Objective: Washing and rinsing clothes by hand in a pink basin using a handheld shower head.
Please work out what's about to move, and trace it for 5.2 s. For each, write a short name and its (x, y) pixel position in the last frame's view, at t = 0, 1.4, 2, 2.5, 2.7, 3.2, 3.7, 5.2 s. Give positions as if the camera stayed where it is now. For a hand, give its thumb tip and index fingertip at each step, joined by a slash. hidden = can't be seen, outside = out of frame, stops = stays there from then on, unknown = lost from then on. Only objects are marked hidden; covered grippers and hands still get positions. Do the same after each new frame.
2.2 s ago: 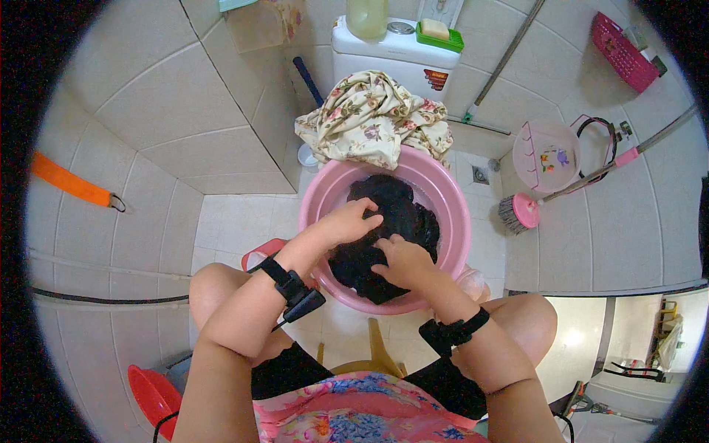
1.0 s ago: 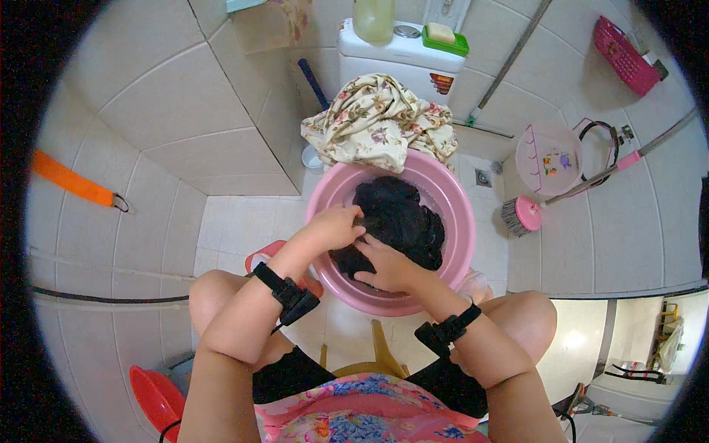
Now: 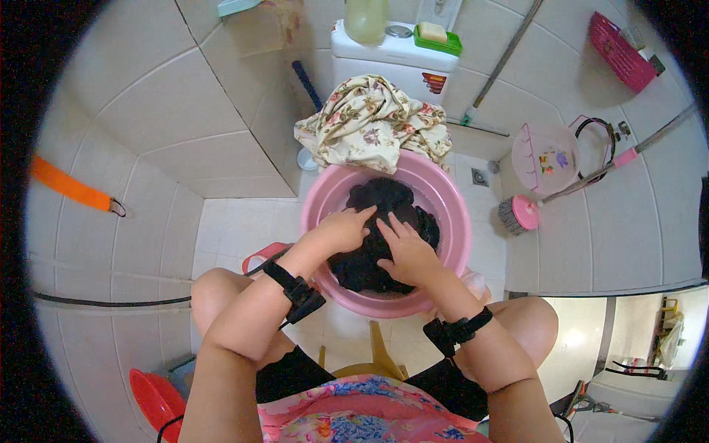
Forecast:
black garment: (380, 236) (379, 236) (379, 236) (379, 237) (378, 237) (379, 237) (398, 232) (385, 246)
left hand: (366, 233)/(373, 209) (360, 233)/(358, 216) (361, 234)/(359, 217) (361, 235)/(359, 217) (361, 235)/(359, 217) (358, 237)/(357, 220) (358, 235)/(352, 223) (334, 222)/(331, 210)
right hand: (382, 263)/(381, 220) (387, 259)/(389, 221) (388, 259)/(388, 221) (388, 260)/(389, 221) (388, 260)/(388, 222) (401, 242)/(398, 220) (476, 198)/(467, 184) (408, 237)/(413, 220)

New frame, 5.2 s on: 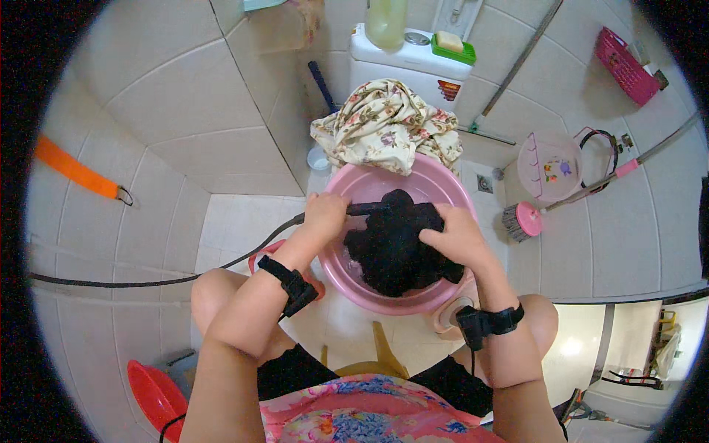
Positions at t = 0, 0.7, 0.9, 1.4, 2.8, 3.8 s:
black garment: (399, 244) (382, 226) (371, 227) (386, 228) (396, 231) (387, 239)
black handheld shower head: (367, 208) hidden hidden hidden (350, 221) (394, 192)
left hand: (346, 220)/(343, 209) (350, 215)/(349, 209) (344, 218)/(344, 199) (344, 222)/(341, 204) (326, 226)/(325, 216) (352, 207)/(353, 189)
right hand: (421, 236)/(426, 220) (396, 206)/(400, 180) (379, 230)/(384, 189) (403, 236)/(435, 216) (435, 230)/(453, 204) (406, 240)/(418, 217)

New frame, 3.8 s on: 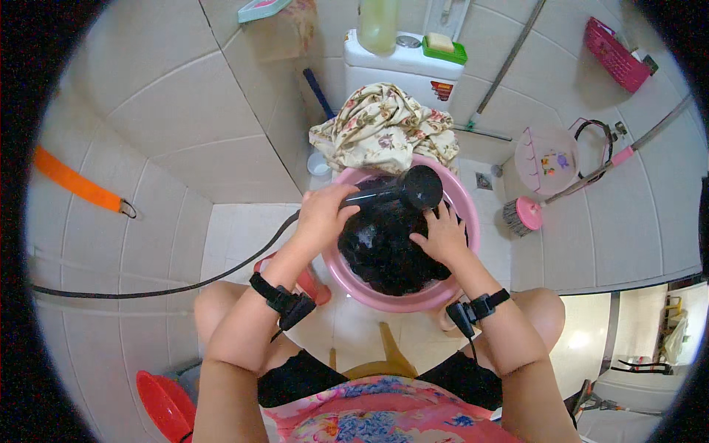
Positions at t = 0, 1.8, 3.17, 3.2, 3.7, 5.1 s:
black garment: (390, 239) (385, 237) (396, 258) stops
black handheld shower head: (393, 193) (400, 175) (409, 202) (408, 201) (398, 201) (401, 196)
left hand: (354, 209)/(353, 192) (365, 191)/(364, 176) (379, 211)/(381, 195) (378, 210)/(381, 193) (323, 200)/(311, 163) (234, 323)/(229, 318)
right hand: (408, 240)/(419, 217) (379, 274)/(380, 246) (431, 224)/(435, 183) (431, 224)/(434, 182) (424, 220)/(430, 183) (427, 212)/(431, 172)

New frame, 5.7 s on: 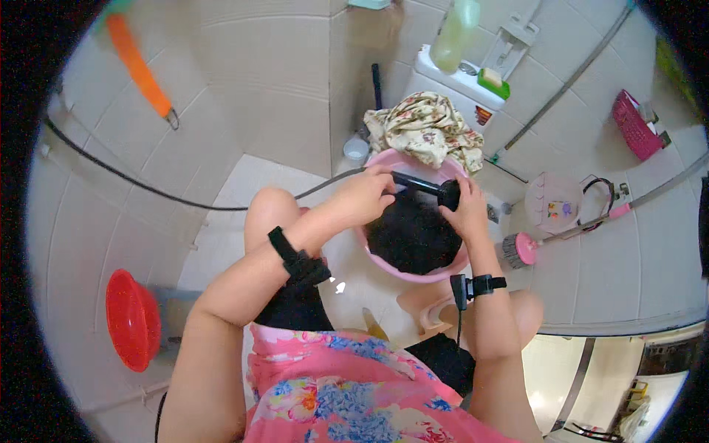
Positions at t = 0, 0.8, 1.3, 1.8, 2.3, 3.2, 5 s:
left hand: (391, 201)/(394, 183) (384, 185)/(383, 175) (385, 187)/(386, 175) (377, 177)/(379, 164) (374, 180)/(374, 167) (383, 180)/(382, 168) unknown
right hand: (447, 210)/(462, 177) (444, 207)/(459, 174) (544, 305)/(556, 295) (436, 376)/(434, 377) (468, 354)/(468, 356) (423, 190)/(420, 175) (432, 197)/(430, 183)

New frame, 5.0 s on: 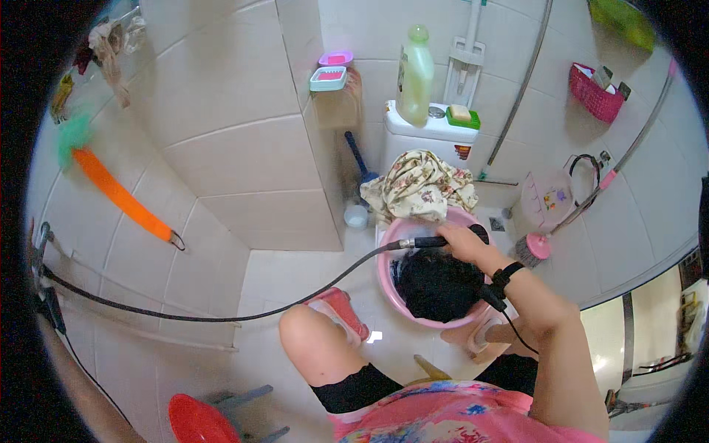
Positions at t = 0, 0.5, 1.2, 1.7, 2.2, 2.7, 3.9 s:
black garment: (436, 285) (436, 285) (436, 285) (435, 286) (438, 275) (452, 262) (441, 274)
black handheld shower head: (448, 239) (452, 180) (444, 167) stops
right hand: (447, 248)/(442, 236) (455, 190)/(450, 179) (444, 177)/(444, 160) (447, 259)/(462, 252) (441, 237)/(437, 247) (474, 257)/(469, 242) (453, 261)/(453, 252)

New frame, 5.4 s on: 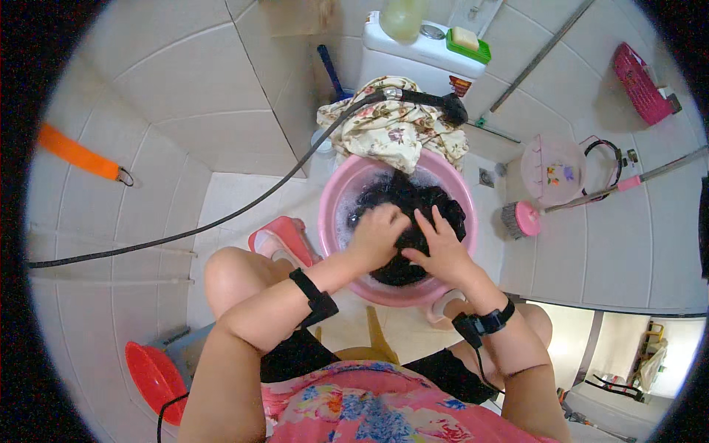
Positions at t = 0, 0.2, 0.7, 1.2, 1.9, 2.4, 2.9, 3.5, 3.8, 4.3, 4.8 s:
black garment: (410, 225) (404, 226) (401, 217) (397, 214) (397, 223) (396, 219) (398, 238) (413, 252) (399, 219) (398, 209) (398, 231)
left hand: (392, 250)/(406, 222) (380, 271)/(388, 211) (377, 247)/(384, 215) (361, 214)/(372, 189) (384, 242)/(391, 198) (373, 239)/(392, 215) (398, 227)/(402, 186) (432, 230)/(429, 193) (387, 281)/(397, 241) (370, 264)/(384, 239) (393, 259)/(396, 225)
right hand: (405, 255)/(418, 212) (395, 271)/(400, 223) (409, 237)/(408, 209) (452, 183)/(440, 168) (420, 239)/(412, 201) (409, 241)/(399, 210) (425, 220)/(413, 190) (455, 229)/(458, 184) (425, 258)/(421, 227) (412, 262)/(409, 226) (427, 242)/(424, 217)

